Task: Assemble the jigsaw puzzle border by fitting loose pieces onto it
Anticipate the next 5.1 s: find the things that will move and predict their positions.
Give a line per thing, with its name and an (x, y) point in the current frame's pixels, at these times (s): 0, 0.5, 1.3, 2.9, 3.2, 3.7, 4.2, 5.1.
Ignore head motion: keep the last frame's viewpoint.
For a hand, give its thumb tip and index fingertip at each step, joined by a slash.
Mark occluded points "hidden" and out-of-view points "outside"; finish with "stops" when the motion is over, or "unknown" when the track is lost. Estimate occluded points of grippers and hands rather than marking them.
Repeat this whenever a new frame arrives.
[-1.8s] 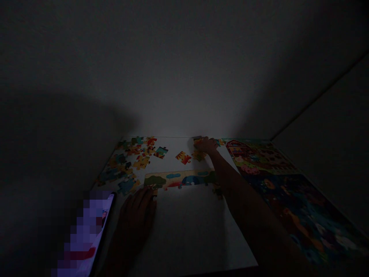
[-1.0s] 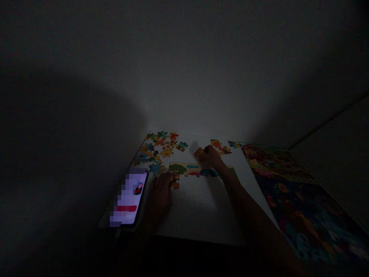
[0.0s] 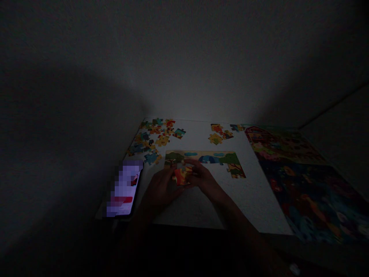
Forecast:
orange and yellow striped puzzle piece: (182, 174) (200, 184) (196, 186) (226, 187) (239, 191) (243, 190) (243, 190) (204, 180)
left hand: (180, 186)/(175, 166) (174, 179)/(176, 168) (163, 175)/(170, 167) (168, 174)/(169, 166) (168, 174)/(170, 165) (172, 170)/(175, 164) (182, 173)/(186, 168) (199, 186)/(204, 174)
right hand: (186, 179)/(184, 164) (203, 185)/(200, 178) (198, 192)/(196, 187) (235, 185)/(234, 186) (245, 188)/(243, 184) unknown

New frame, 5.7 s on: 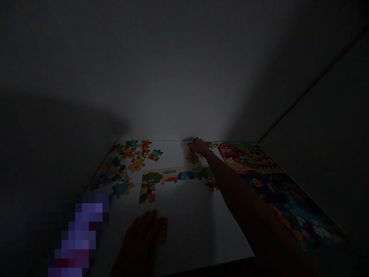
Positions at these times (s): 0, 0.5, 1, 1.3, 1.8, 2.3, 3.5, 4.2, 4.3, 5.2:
orange and yellow striped puzzle piece: (161, 229) (163, 227) (162, 224) (161, 223) (161, 227) (160, 228) hidden (161, 221) (161, 220) (161, 218)
dark red and yellow puzzle piece: (204, 152) (204, 152) (204, 152) (204, 152) (204, 152) (204, 152) (205, 155) (208, 156) (216, 166) (220, 198)
right hand: (190, 147)/(193, 142) (190, 147)/(195, 143) (215, 150)/(211, 147) (207, 152)/(205, 151) (191, 155)/(189, 150) (153, 157)/(162, 152) (205, 158)/(207, 155) (211, 157)/(213, 155) (216, 163)/(215, 163) (218, 202)/(221, 192)

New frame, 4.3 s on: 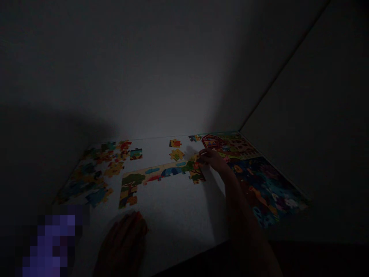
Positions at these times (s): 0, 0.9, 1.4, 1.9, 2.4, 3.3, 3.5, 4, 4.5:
orange and yellow striped puzzle piece: (141, 224) (142, 222) (141, 222) (144, 224) (145, 226) (145, 225) (145, 225) (146, 225) (145, 231)
dark red and yellow puzzle piece: (198, 159) (203, 189) (201, 189) (203, 191) (202, 190) (201, 188) (201, 187) (202, 185) (199, 191)
right hand: (198, 157)/(198, 156) (202, 194)/(205, 183) (202, 194)/(203, 184) (206, 198)/(207, 183) (206, 198)/(206, 182) (200, 195)/(202, 185) (199, 195)/(202, 185) (202, 194)/(201, 189) (178, 236)/(173, 227)

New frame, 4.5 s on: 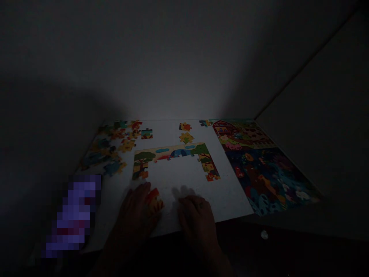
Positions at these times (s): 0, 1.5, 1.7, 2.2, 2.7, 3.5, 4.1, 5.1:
orange-red puzzle piece with yellow patch: (185, 127) (185, 127) (185, 127) (178, 128) (209, 171) (214, 183) (214, 183) (214, 187)
left hand: (153, 210)/(149, 189) (151, 210)/(158, 195) (150, 210)/(159, 195) (151, 209)/(160, 196) (152, 212)/(160, 199) (153, 211)/(159, 195) (150, 212)/(160, 198) (155, 209)/(155, 190)
right hand: (184, 209)/(180, 201) (194, 137)/(195, 134) (179, 129)/(189, 129) (175, 132)/(182, 125) (210, 161)/(211, 155) (210, 190)/(214, 179) (211, 192)/(215, 182) (218, 196)/(219, 195)

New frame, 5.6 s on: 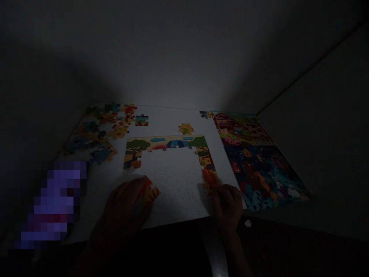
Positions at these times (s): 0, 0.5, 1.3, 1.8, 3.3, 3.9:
orange and yellow striped puzzle piece: (150, 191) (149, 194) (196, 190) (199, 189) (201, 185) (199, 182)
left hand: (146, 200)/(148, 181) (145, 202)/(144, 182) (191, 197)/(198, 181) (195, 195)/(201, 178) (201, 192)/(205, 180) (199, 191)/(203, 180)

